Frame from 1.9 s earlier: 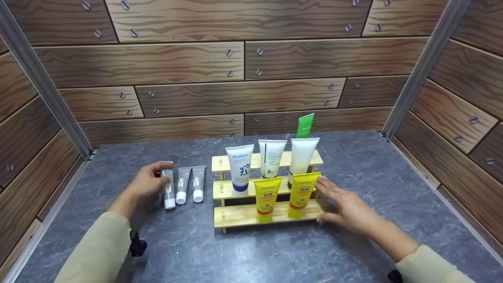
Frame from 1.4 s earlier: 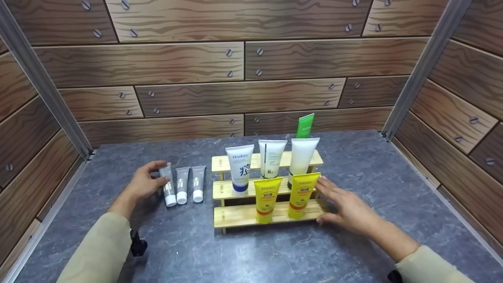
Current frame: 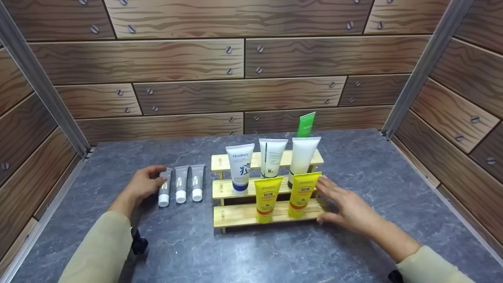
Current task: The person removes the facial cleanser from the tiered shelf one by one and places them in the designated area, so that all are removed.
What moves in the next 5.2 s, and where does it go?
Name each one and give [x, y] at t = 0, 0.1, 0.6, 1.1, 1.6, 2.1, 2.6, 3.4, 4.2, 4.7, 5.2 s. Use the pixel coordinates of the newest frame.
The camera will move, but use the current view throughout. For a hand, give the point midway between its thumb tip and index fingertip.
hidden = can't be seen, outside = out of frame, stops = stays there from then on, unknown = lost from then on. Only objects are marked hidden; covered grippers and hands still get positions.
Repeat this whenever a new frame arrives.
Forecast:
left hand: [176, 176] [176, 176] [172, 178] [165, 175] [161, 159] [177, 134] [221, 105] [303, 119] [321, 130] [315, 132] [308, 128]

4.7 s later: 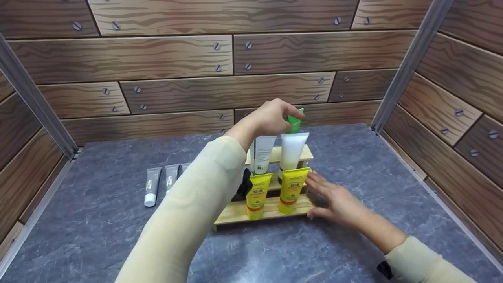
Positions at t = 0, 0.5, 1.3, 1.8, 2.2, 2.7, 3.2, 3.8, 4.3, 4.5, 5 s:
green tube with white cap: [293, 127] [288, 125] [254, 103] [210, 102] [178, 109] [157, 124] [148, 140] [136, 156] [127, 169] [125, 174] [124, 183]
left hand: [304, 128] [297, 124] [261, 98] [215, 95] [181, 103] [159, 112] [153, 124] [141, 140] [135, 153] [133, 157] [133, 166]

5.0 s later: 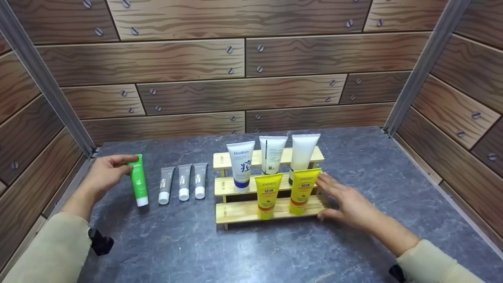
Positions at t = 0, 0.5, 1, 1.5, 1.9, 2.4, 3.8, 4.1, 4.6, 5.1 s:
green tube with white cap: [139, 181] [141, 186] [145, 187] [146, 184] [148, 184] [149, 184] [147, 187] [148, 186] [146, 187] [143, 192]
left hand: [148, 165] [150, 172] [158, 176] [159, 175] [161, 174] [162, 177] [161, 178] [160, 178] [158, 178] [152, 176]

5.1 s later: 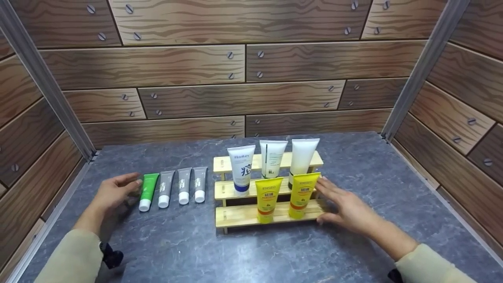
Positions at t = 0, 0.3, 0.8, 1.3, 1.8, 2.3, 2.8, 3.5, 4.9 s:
white tube with blue band and lettering: [241, 168] [241, 168] [241, 168] [241, 168] [241, 168] [242, 169] [241, 168] [229, 167] [183, 187]
left hand: [152, 180] [157, 173] [192, 169] [223, 171] [244, 174] [252, 173] [252, 172] [238, 166] [194, 178]

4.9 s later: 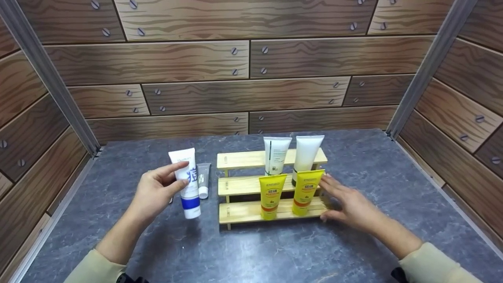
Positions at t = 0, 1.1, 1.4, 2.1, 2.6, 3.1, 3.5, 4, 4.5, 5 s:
white tube with blue band and lettering: [187, 183] [176, 196] [162, 193] [133, 182] [125, 180] [126, 185] [128, 187] [129, 190] stops
left hand: [198, 174] [187, 186] [174, 183] [147, 171] [139, 170] [140, 175] [141, 176] [142, 180] [138, 182] [137, 183]

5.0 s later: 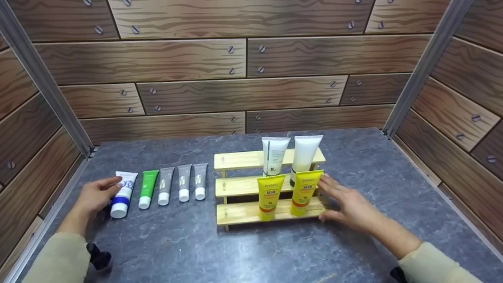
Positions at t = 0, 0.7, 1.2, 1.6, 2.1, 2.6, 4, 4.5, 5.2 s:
white tube with dark green cap: [274, 159] [274, 159] [274, 159] [274, 159] [274, 159] [274, 159] [272, 157] [258, 156] [218, 157]
left hand: [132, 184] [131, 185] [132, 172] [168, 161] [228, 154] [263, 157] [282, 157] [268, 150] [226, 150]

